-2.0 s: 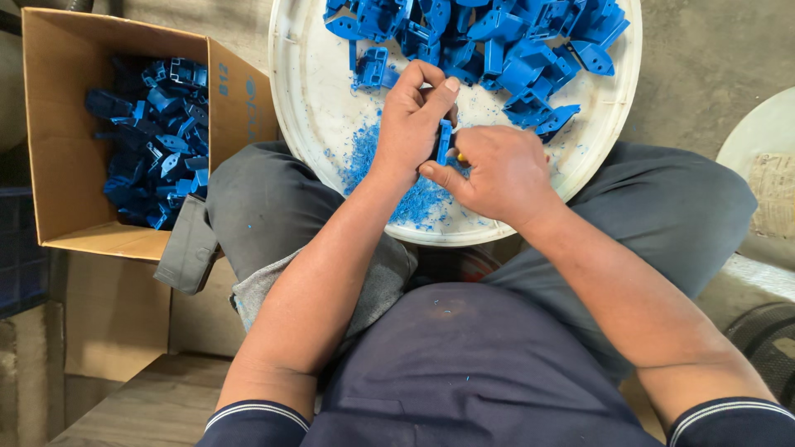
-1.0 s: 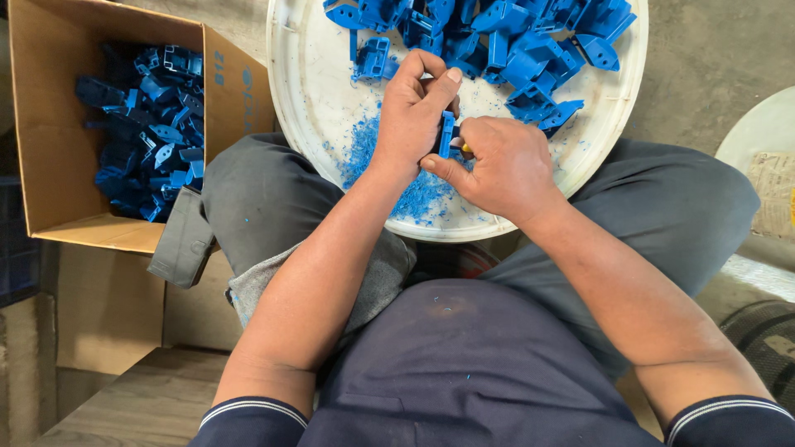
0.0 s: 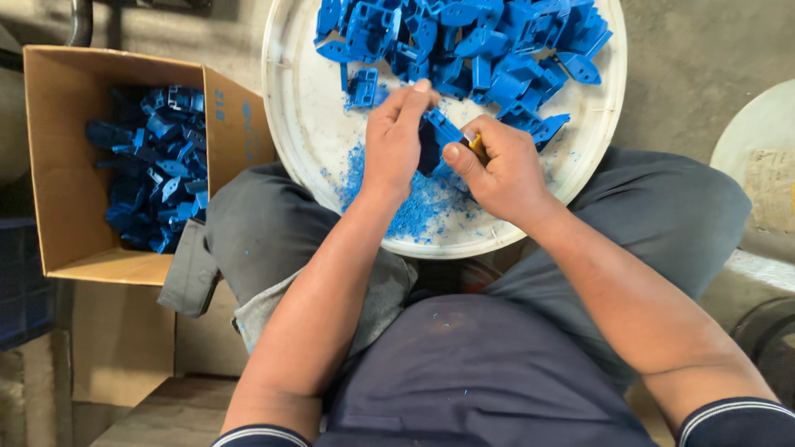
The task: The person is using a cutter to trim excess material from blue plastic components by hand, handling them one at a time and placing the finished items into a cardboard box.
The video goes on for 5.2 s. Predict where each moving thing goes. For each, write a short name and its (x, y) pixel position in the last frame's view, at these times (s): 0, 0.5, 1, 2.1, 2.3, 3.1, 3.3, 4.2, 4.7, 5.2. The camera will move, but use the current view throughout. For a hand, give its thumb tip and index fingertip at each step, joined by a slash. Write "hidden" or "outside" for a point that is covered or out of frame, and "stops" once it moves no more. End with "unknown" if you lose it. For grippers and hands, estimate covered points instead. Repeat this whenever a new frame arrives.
blue plastic component: (437, 134) (444, 136) (443, 138) (444, 134) (440, 132) (447, 117) (447, 115) (437, 134) stops
yellow-handled cutter: (476, 147) (475, 127) (470, 133) (467, 150) (469, 156) (470, 139) (469, 143) (446, 151) (449, 152) (463, 145)
left hand: (422, 89)/(435, 110) (429, 92)/(444, 119) (433, 93)/(442, 118) (442, 91)/(428, 132) (430, 86)/(421, 123) (439, 122)/(433, 119) (440, 121)/(434, 118) (425, 75)/(421, 89) (428, 76)/(424, 90) (422, 81)/(425, 91)
right hand: (444, 151)/(468, 149) (428, 184)/(470, 133) (424, 187)/(471, 139) (434, 161)/(476, 163) (436, 166)/(476, 172) (433, 153)/(474, 152) (437, 149)/(475, 154) (445, 150)/(449, 149) (443, 154)/(450, 149) (442, 155)/(450, 135)

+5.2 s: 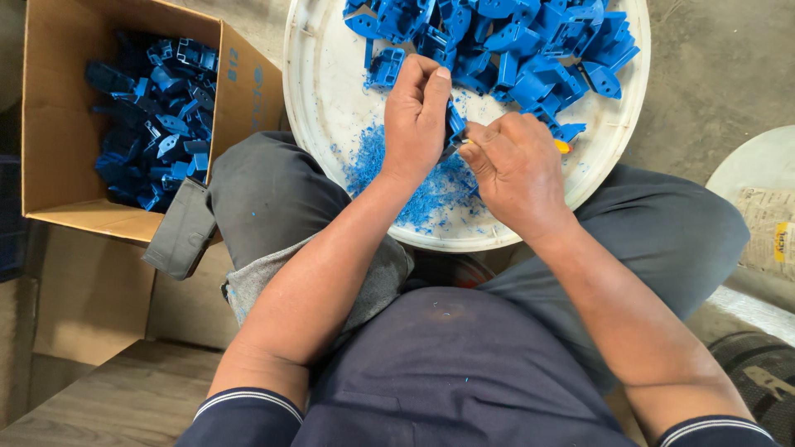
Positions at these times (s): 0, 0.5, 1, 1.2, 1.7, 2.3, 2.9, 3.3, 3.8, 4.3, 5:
yellow-handled cutter: (478, 142) (492, 125) (507, 109) (501, 127) (488, 130) (480, 133) (472, 147) (481, 136) (474, 151) (475, 149) (482, 133)
left hand: (443, 73)/(444, 84) (445, 74)/(444, 88) (483, 92)/(463, 96) (462, 73)/(455, 103) (470, 80)/(456, 112) (470, 78)/(456, 110) (465, 74)/(452, 107) (459, 69)/(451, 102) (465, 74)/(456, 102) (463, 75)/(455, 102) (437, 66)/(439, 91)
right hand: (457, 148)/(467, 130) (502, 111)/(495, 104) (499, 116)/(497, 97) (464, 152)/(488, 123) (440, 176)/(481, 132) (430, 187)/(479, 134) (435, 170)/(478, 153) (435, 166)/(482, 141) (434, 169)/(479, 157) (433, 169)/(486, 160) (438, 159)/(479, 136)

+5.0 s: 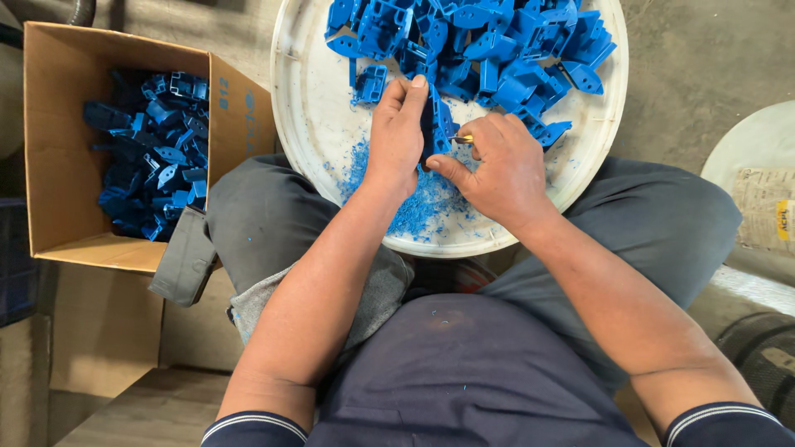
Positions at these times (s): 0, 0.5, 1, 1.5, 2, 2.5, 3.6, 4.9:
yellow-handled cutter: (467, 139) (463, 142) (461, 160) (468, 144) (467, 149) (484, 122) (470, 166) (468, 159)
left hand: (419, 78)/(424, 102) (428, 79)/(424, 107) (434, 83)/(428, 109) (428, 79)/(421, 97) (433, 87)/(424, 98) (433, 83)/(432, 108) (433, 78)/(429, 102) (424, 78)/(425, 113)
right hand: (426, 168)/(465, 142) (427, 165)/(467, 145) (427, 171)/(466, 174) (433, 157)/(473, 164) (435, 149)/(471, 168) (488, 112)/(487, 122) (445, 170)/(466, 157) (432, 173)/(467, 161)

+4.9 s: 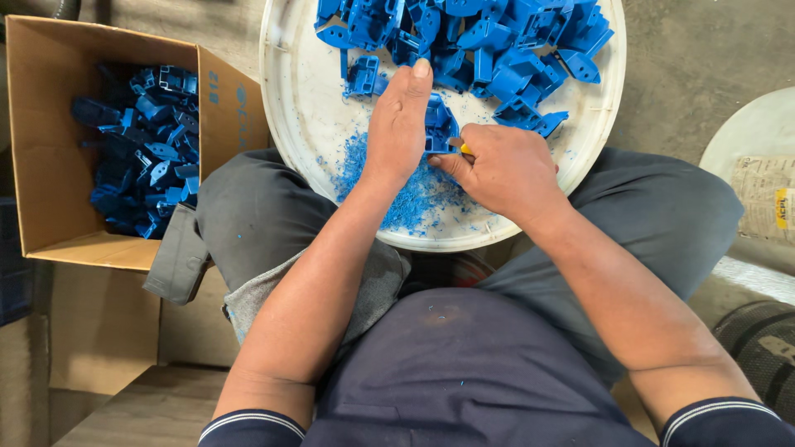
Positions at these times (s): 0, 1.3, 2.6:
yellow-handled cutter: (466, 149) (477, 126) (463, 154)
left hand: (420, 66)/(422, 102) (438, 95)/(434, 89) (436, 98)/(432, 94)
right hand: (430, 164)/(465, 152) (436, 173)/(465, 126) (423, 180)/(476, 166)

